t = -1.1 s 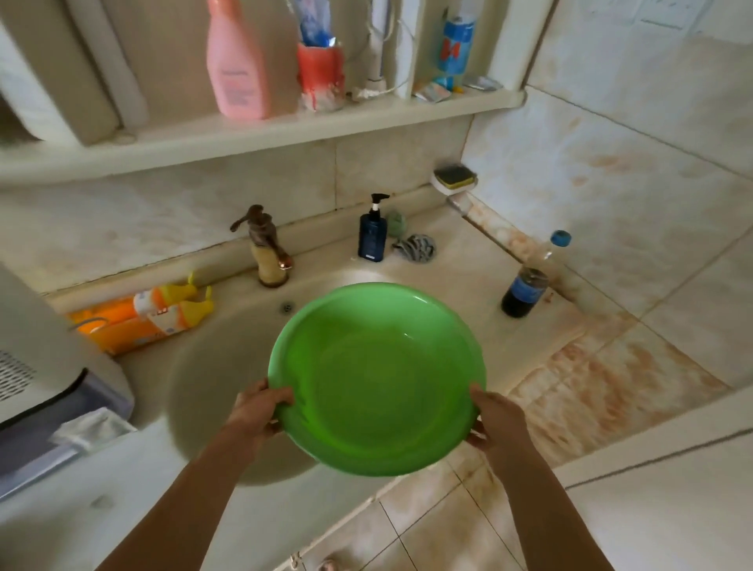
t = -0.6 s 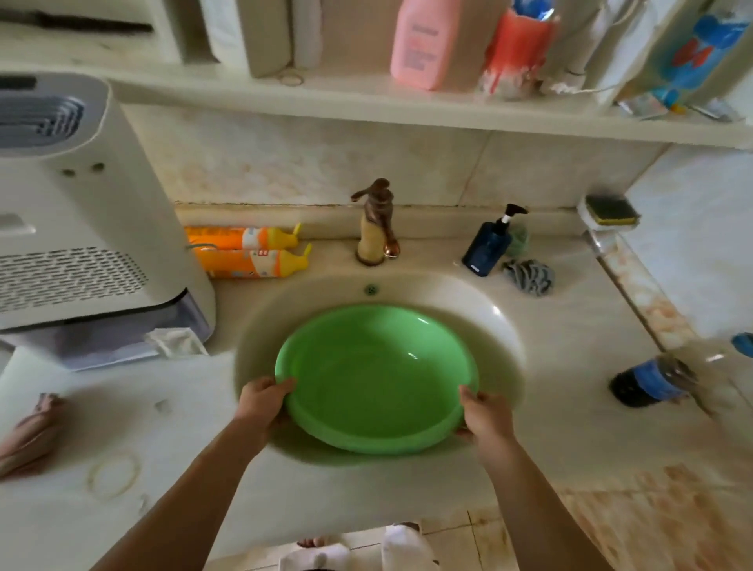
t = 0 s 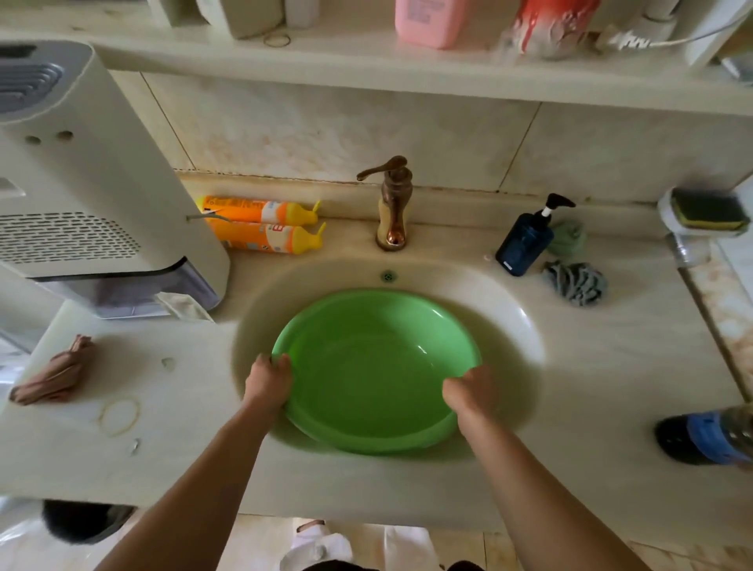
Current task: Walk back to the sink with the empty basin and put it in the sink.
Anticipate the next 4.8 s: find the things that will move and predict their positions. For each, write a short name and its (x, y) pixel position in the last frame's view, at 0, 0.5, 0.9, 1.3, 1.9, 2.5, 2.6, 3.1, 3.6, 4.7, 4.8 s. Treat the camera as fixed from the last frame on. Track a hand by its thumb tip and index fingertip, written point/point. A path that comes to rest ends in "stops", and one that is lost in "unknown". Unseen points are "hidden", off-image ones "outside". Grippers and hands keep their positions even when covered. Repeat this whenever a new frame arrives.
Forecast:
green plastic basin: (375, 371) (375, 371) (376, 371) (377, 371) (386, 368) (389, 366) (389, 364) (388, 367) (389, 368) (384, 350) (383, 355)
left hand: (284, 355)/(278, 363) (283, 356)/(276, 366) (282, 354)/(278, 371) (283, 354)/(278, 371) (294, 360)/(291, 379) (299, 354)/(298, 371) (299, 353)/(297, 370) (297, 355)/(296, 374) (294, 356)/(295, 375) (292, 349)/(293, 368) (293, 350)/(293, 368)
right hand: (451, 389)/(471, 377) (456, 393)/(473, 378) (455, 395)/(484, 374) (456, 398)/(487, 370) (468, 395)/(500, 376) (459, 409)/(495, 384) (460, 408)/(497, 384) (463, 408)/(500, 380) (464, 407)/(500, 383) (462, 384)/(494, 361) (463, 388)/(494, 363)

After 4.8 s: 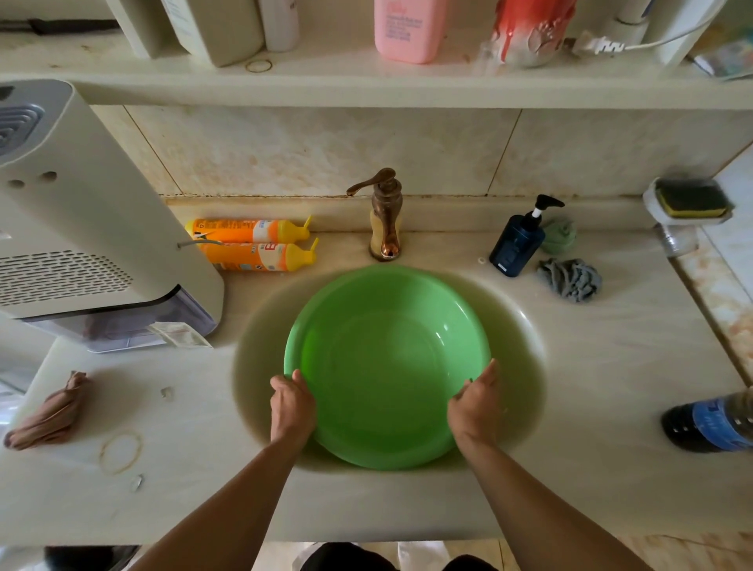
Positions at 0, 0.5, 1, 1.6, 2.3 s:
right hand: (468, 394)/(497, 366) (471, 393)/(500, 365) (470, 395)/(497, 367) (470, 393)/(497, 364) (465, 375)/(498, 356)

